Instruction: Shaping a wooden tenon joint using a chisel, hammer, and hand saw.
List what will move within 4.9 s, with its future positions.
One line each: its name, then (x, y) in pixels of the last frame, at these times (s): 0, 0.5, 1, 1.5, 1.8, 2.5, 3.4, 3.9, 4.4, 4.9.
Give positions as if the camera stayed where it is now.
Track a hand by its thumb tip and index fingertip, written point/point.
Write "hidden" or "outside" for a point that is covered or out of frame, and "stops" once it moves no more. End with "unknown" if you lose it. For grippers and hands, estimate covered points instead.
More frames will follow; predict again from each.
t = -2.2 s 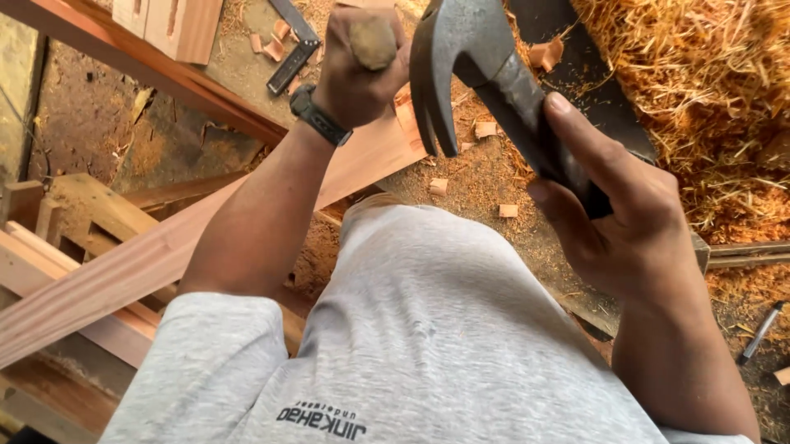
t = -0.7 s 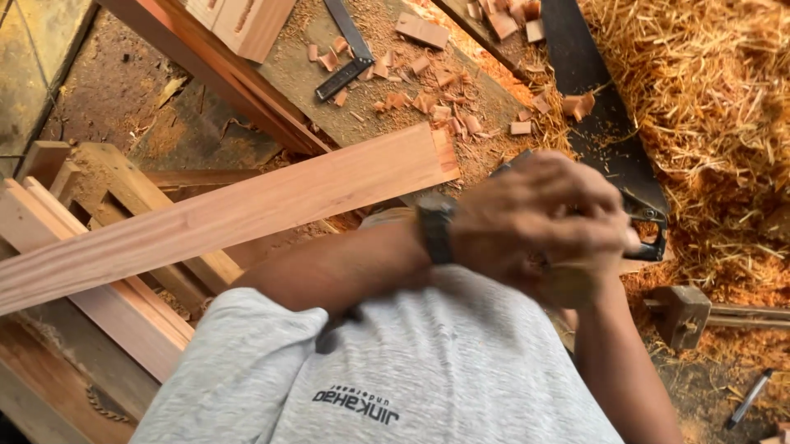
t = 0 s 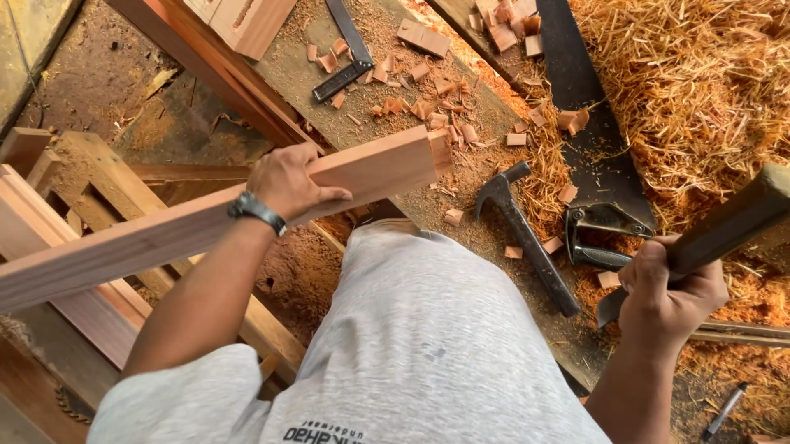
claw hammer: (527, 237) (527, 237) (527, 237) (519, 226) (525, 234) (526, 240) (591, 182) (599, 156) (544, 157) (558, 141)
wooden-handled chisel: (691, 250) (656, 222) (593, 197) (474, 32) (477, 65) (489, 89) (486, 77) (471, 77) hidden hidden
left hand: (349, 197)/(313, 177) (360, 194)/(322, 191) (472, 152)/(463, 101) (532, 2)/(536, 36) (551, 56)/(491, 103) (554, 87)/(486, 106) (544, 79)/(549, 78) (536, 96)/(535, 90) (520, 97)/(477, 117) (521, 89)/(469, 116)
right hand: (654, 245)/(648, 254) (623, 218)/(637, 205) (570, 210)/(571, 196) (514, 218)/(516, 213) (509, 249)/(530, 216) (516, 246)/(529, 216) (591, 211)/(598, 175) (608, 202)/(628, 142) (575, 184)/(562, 139) (580, 180)/(580, 130)

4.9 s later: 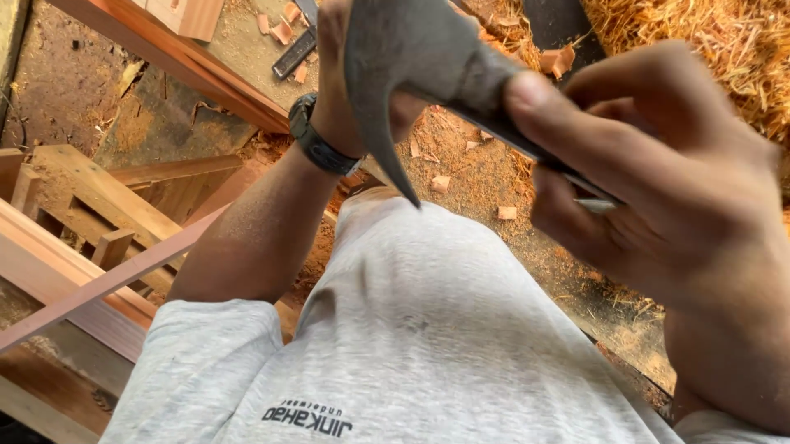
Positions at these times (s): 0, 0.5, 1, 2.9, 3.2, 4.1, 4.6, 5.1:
claw hammer: (506, 99) (475, 120) (484, 100) (592, 171) (587, 209) (574, 211) (571, 210) (542, 204)
wooden-handled chisel: hidden hidden hidden (337, 2) (293, 159) (336, 222) (335, 220) (313, 147)
long wooden board with tenon: (191, 237) (191, 237) (191, 237) (191, 237) (202, 227) (244, 247) (241, 245) (224, 214)
left hand: (463, 39)/(410, 79) (446, 67)/(407, 40) (422, 87)/(436, 63) (418, 63)/(384, 43) (349, 187)/(343, 148) (365, 206)/(382, 182) (363, 205)/(382, 182) (335, 186)/(336, 164)
right hand: (537, 142)/(525, 85) (530, 168)/(493, 108) (530, 130)/(505, 97) (590, 201)/(617, 144) (582, 226)/(603, 184) (569, 219)/(581, 177) (566, 223)/(575, 182) (535, 226)/(540, 187)

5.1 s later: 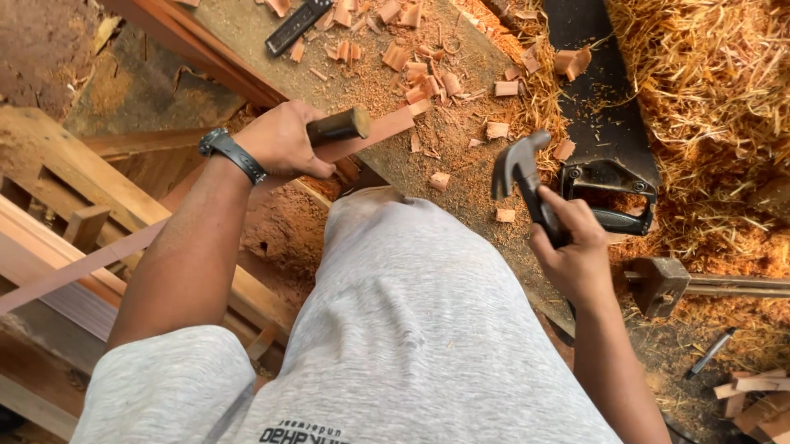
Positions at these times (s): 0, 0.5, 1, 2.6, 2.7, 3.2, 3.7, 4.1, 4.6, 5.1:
claw hammer: (543, 210) (526, 203) (594, 193) outside outside (642, 221) (656, 308) (568, 286) (535, 283) (585, 244)
wooden-handled chisel: (309, 133) (322, 96) outside (395, 47) (398, 53) (441, 92) (448, 172) (436, 169) (419, 165) (394, 159)
long wooden board with tenon: (210, 203) (207, 202) (274, 127) stops
left hand: (330, 177)/(332, 152) (366, 138)/(336, 121) outside outside/(394, 26) outside/(396, 8) (526, 129)/(528, 123) (506, 187)/(474, 194) (485, 208)/(447, 210) (494, 217)/(458, 218) (478, 188)/(466, 165)
right hand: (535, 232)/(544, 193) (518, 222)/(531, 186) (579, 208)/(608, 169) (533, 24)/outside (517, 42)/outside (596, 222)/(636, 207) (606, 304)/(645, 263) (539, 274)/(551, 244) (524, 265)/(535, 239) (563, 249)/(577, 237)

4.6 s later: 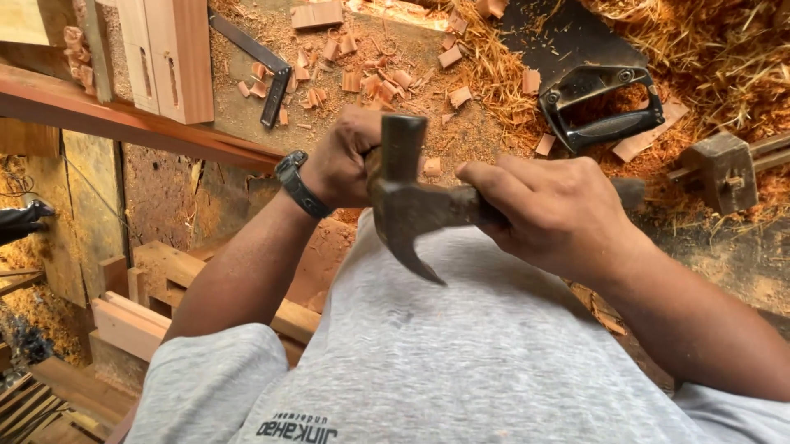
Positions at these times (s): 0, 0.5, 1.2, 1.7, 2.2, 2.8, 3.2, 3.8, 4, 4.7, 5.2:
claw hammer: (475, 206) (548, 157) (542, 186) (519, 191) (503, 176) stops
wooden-handled chisel: (293, 138) (251, 136) (265, 174) (237, 156) (317, 190) (470, 76) (462, 85) (458, 90) (455, 89) (457, 95) (457, 95)
long wooden board with tenon: (134, 140) (134, 140) (247, 244) (250, 222) (225, 246) (225, 249) (229, 224) (222, 223) (214, 229) (172, 231) (125, 266)
wooden marking gauge: (728, 170) (728, 170) (728, 170) (728, 170) (728, 170) (728, 170) (728, 170) (728, 170) (728, 170) (584, 126) (367, 61)
left hand: (422, 164)/(392, 179) (334, 132)/(326, 121) (298, 192)/(292, 184) (288, 166)/(284, 150) (374, 186)/(370, 180) (298, 220)/(300, 160) (274, 206)/(293, 157) (283, 212)/(297, 155) (286, 207)/(297, 153) (240, 236)/(216, 153) (181, 282)/(84, 209)
right hand: (479, 198)/(470, 169) (538, 173)/(544, 155) (532, 207)/(544, 179) (507, 198)/(513, 169) (418, 192)/(418, 140) (507, 144)/(515, 126) (499, 137)/(508, 113) (490, 142)/(506, 113) (494, 132)/(512, 107) unknown

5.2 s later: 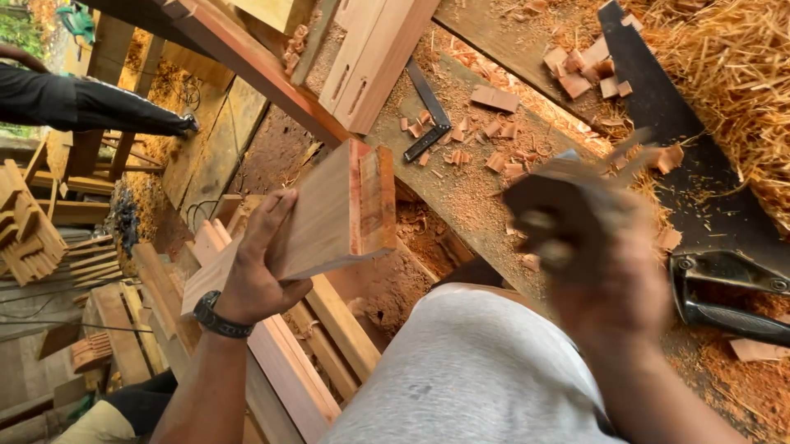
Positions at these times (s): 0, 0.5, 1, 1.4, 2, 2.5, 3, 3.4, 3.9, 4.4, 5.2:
long wooden board with tenon: (284, 241) (292, 229) (295, 233) (298, 232) (295, 229) (311, 250) (317, 245) (316, 243) (317, 243) (328, 228) (317, 231)
wooden marking gauge: (568, 216) (450, 214) (453, 222) (457, 219) (431, 154) (449, 118) (646, 165) (671, 178) (657, 187) (495, 180) (466, 168)
left hand: (312, 270)/(289, 195) (333, 259)/(290, 186) (344, 254)/(311, 182) (351, 254)/(317, 185) (346, 251)/(303, 190) (348, 282)/(341, 211) (318, 270)/(358, 206) (321, 265)/(361, 202) (324, 265)/(363, 199) (357, 250)/(366, 175) (372, 254)/(356, 188)
right hand: (615, 246)/(572, 173) (494, 236)/(455, 192) (507, 240)/(465, 204) (517, 233)/(484, 196) (484, 152)/(447, 127) (507, 122)/(471, 114) (709, 192)/(669, 150) (735, 207)/(693, 161) (713, 219)/(681, 172) (519, 212)/(503, 171) (517, 194)/(491, 159)

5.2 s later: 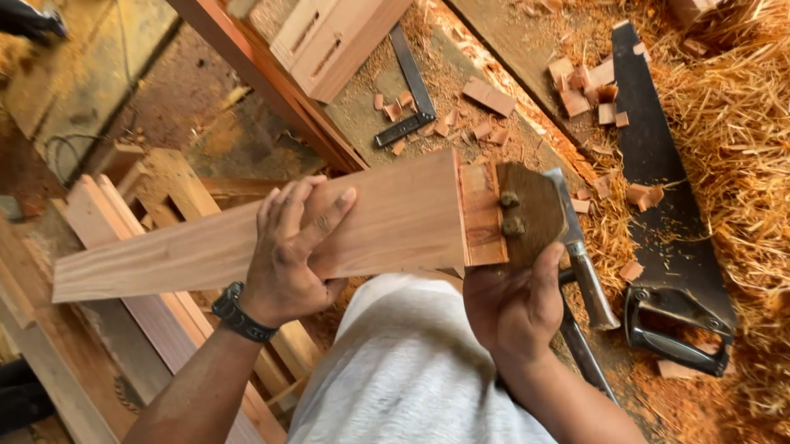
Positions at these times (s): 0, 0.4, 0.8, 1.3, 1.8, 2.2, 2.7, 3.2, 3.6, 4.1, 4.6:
wooden-handled chisel: (576, 249) (576, 249) (576, 249) (576, 249) (576, 249) (564, 237) (604, 175) (540, 131) (548, 162) (542, 175) (539, 183)
long wooden board with tenon: (284, 237) (281, 237) (280, 246) (286, 234) (292, 229) (302, 215) (255, 227) stops
wooden marking gauge: (528, 216) (519, 205) (545, 166) outside (763, 422) (728, 389) (728, 389) (728, 389) hidden hidden hidden
left hand: (352, 270)/(351, 196) (363, 274)/(352, 196) (353, 284)/(351, 204) (339, 255)/(388, 208) (366, 245)/(406, 216) (429, 239)/(447, 194) (623, 261)/(720, 168) (588, 182)/(540, 195) (588, 199)/(542, 210) (586, 207)/(532, 209) (588, 220)/(532, 210)
right hand: (557, 241)/(519, 188) (559, 237)/(521, 185) (600, 203)/(553, 156) (788, 432)/outside (755, 403)/outside (569, 299)/(592, 288) (628, 236)/(643, 198) (734, 299)/(755, 264) (720, 317)/(784, 268) (701, 318)/(762, 273) (693, 318)/(747, 273)

